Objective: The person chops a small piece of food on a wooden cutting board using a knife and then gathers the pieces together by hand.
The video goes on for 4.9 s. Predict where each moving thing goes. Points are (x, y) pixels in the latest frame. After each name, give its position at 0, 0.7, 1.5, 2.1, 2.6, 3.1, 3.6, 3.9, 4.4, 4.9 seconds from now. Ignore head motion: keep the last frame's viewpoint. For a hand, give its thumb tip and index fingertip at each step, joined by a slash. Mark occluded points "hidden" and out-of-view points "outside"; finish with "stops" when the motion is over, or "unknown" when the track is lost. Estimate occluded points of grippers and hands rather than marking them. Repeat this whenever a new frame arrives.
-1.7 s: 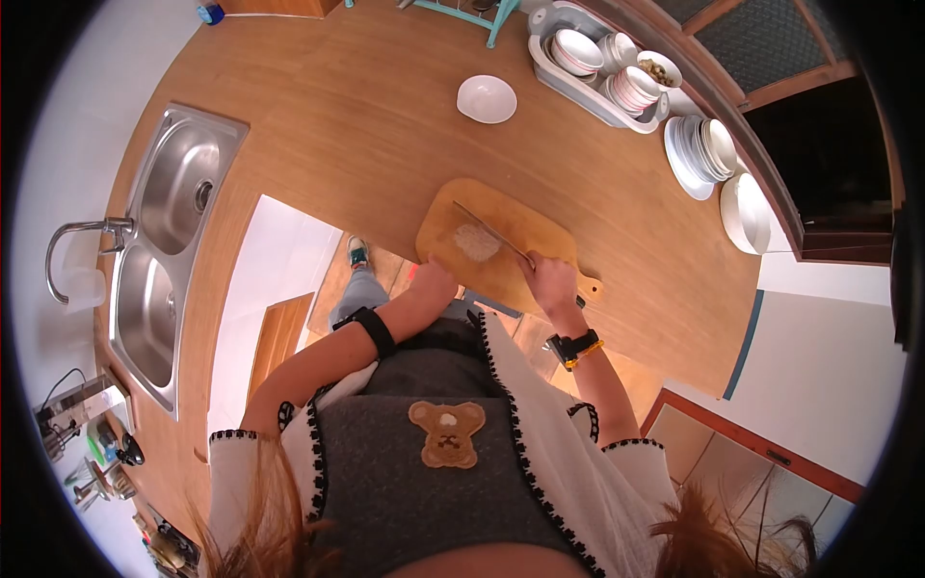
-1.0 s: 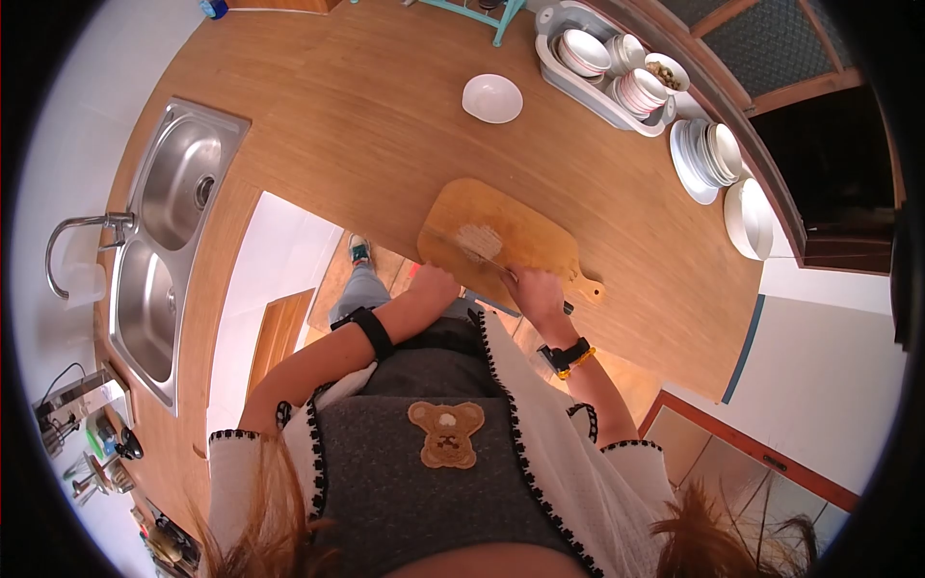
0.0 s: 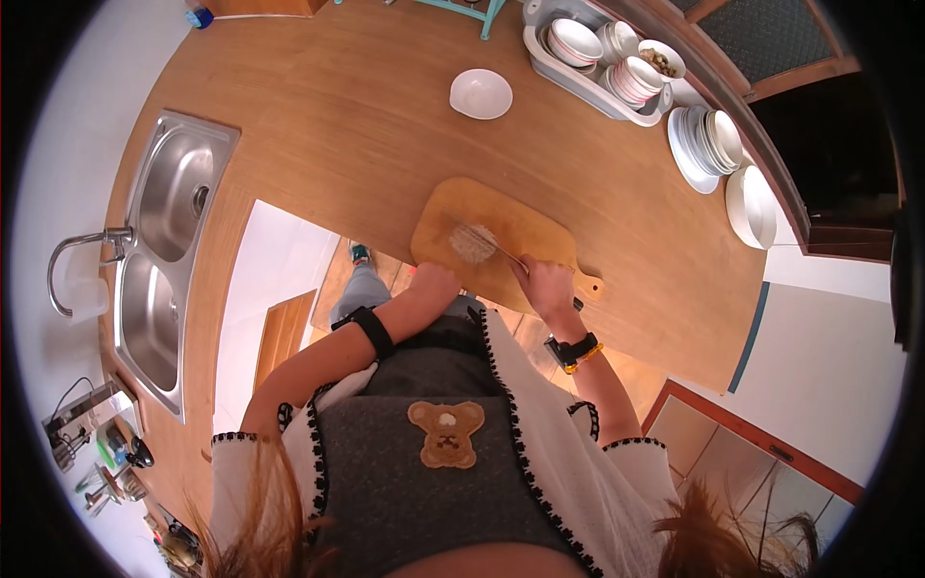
steel cleaver with black handle: (500, 249) (508, 254) (499, 316) (468, 300) (466, 270) (481, 298) (481, 299) (481, 296) (483, 294) (488, 289)
left hand: (445, 293)/(441, 294) (430, 292)/(426, 291) (407, 270)/(387, 269) (431, 244)/(456, 210) (437, 241)/(466, 212) (448, 261)/(484, 239) (452, 265)/(483, 240) (469, 231)/(471, 228) (477, 232)/(474, 225) (481, 234)/(472, 226)
right hand: (513, 262)/(527, 270) (519, 266)/(531, 275) (484, 330)/(468, 337) (448, 311)/(434, 318) (436, 301)/(450, 297) (451, 317)/(457, 319) (450, 316)/(455, 321) (449, 317)/(456, 320) (453, 316)/(458, 320) (462, 313)/(466, 316)

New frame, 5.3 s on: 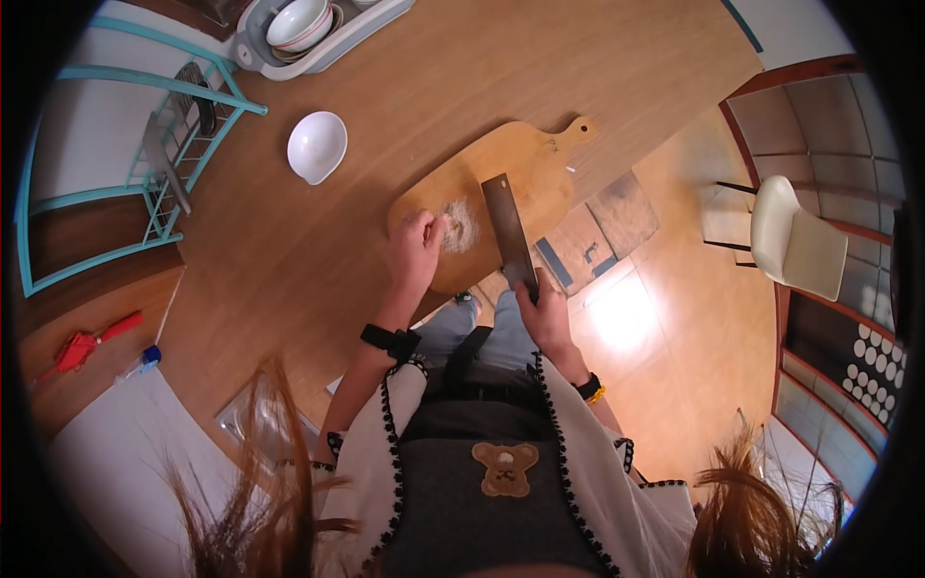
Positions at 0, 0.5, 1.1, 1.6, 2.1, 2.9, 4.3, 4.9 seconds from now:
left hand: (445, 220)/(433, 230) (445, 233)/(437, 236) (455, 233)/(443, 238) (449, 218)/(436, 230) (450, 222)/(435, 224) (446, 224)/(439, 226) (446, 224)/(435, 230) (455, 237)/(440, 236)

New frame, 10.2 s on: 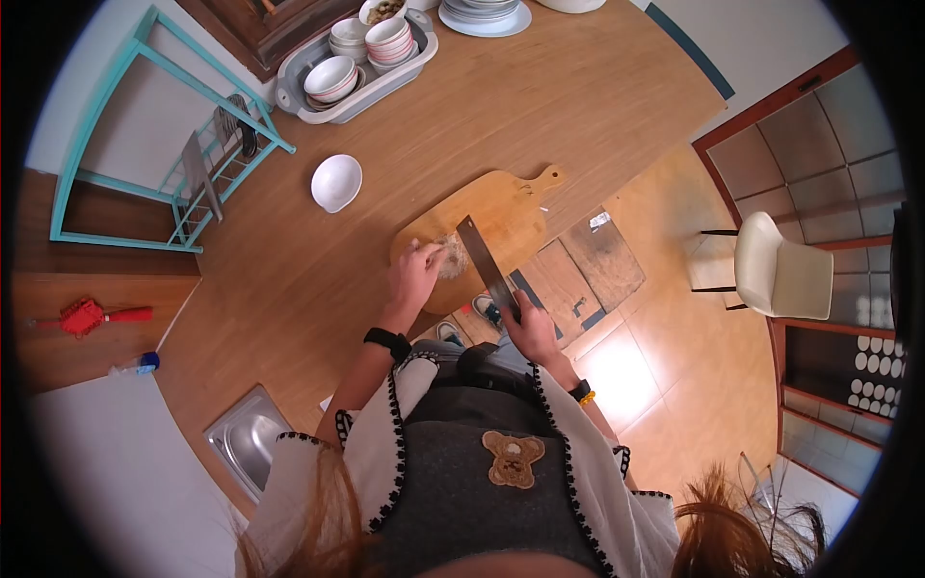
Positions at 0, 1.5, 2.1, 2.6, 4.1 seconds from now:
steel cleaver with black handle: (488, 270) (500, 260) (502, 267) (512, 269) (513, 257)
right hand: (504, 311)/(512, 297) (509, 304)/(520, 291) (506, 302)/(505, 297) (515, 304)/(514, 296) (515, 294)/(518, 290)

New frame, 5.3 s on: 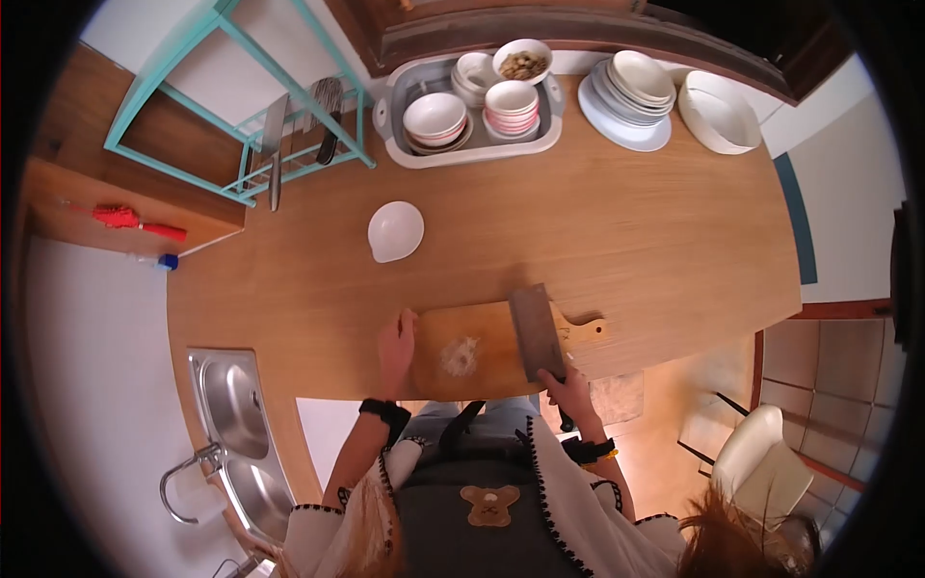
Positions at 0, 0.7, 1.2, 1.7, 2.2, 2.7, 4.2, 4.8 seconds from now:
steel cleaver with black handle: (538, 341) (523, 347) (500, 345) (483, 373) (477, 358) (499, 358) (472, 365) (475, 362)
small white bowl with a tab: (396, 231) (396, 231) (415, 255) (423, 261) stops
left hand: (409, 314)/(412, 321) (378, 253)/(390, 272) (393, 278)/(397, 293) (403, 315)/(405, 324) (407, 358)/(407, 356) (428, 386)/(428, 349) (438, 392)/(450, 355) (431, 393)/(453, 354)
right hand: (542, 373)/(548, 377) (534, 376)/(543, 374) (515, 376)/(520, 370) (500, 400)/(502, 386) (499, 379)/(498, 362) (510, 388)/(520, 386) (489, 398)/(494, 394) (491, 395)/(498, 392)

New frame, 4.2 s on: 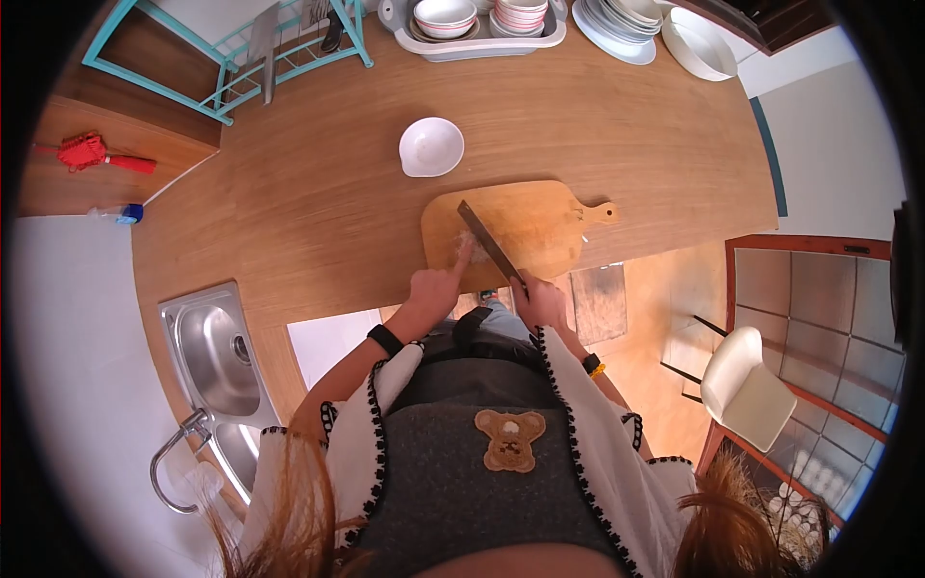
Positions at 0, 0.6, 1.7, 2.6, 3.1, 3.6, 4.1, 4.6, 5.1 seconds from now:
steel cleaver with black handle: (493, 247) (495, 245) (535, 217) stops
left hand: (453, 286)/(467, 240) (446, 287)/(468, 242) (469, 246)/(464, 245) (471, 251)/(465, 249) (466, 243)/(465, 240) (470, 252)/(464, 251) (472, 254)/(459, 254) (469, 242)/(462, 246) (473, 241)/(462, 245)
right hand: (515, 280)/(518, 278) (516, 278)/(521, 276) (530, 240)/(531, 251) stops

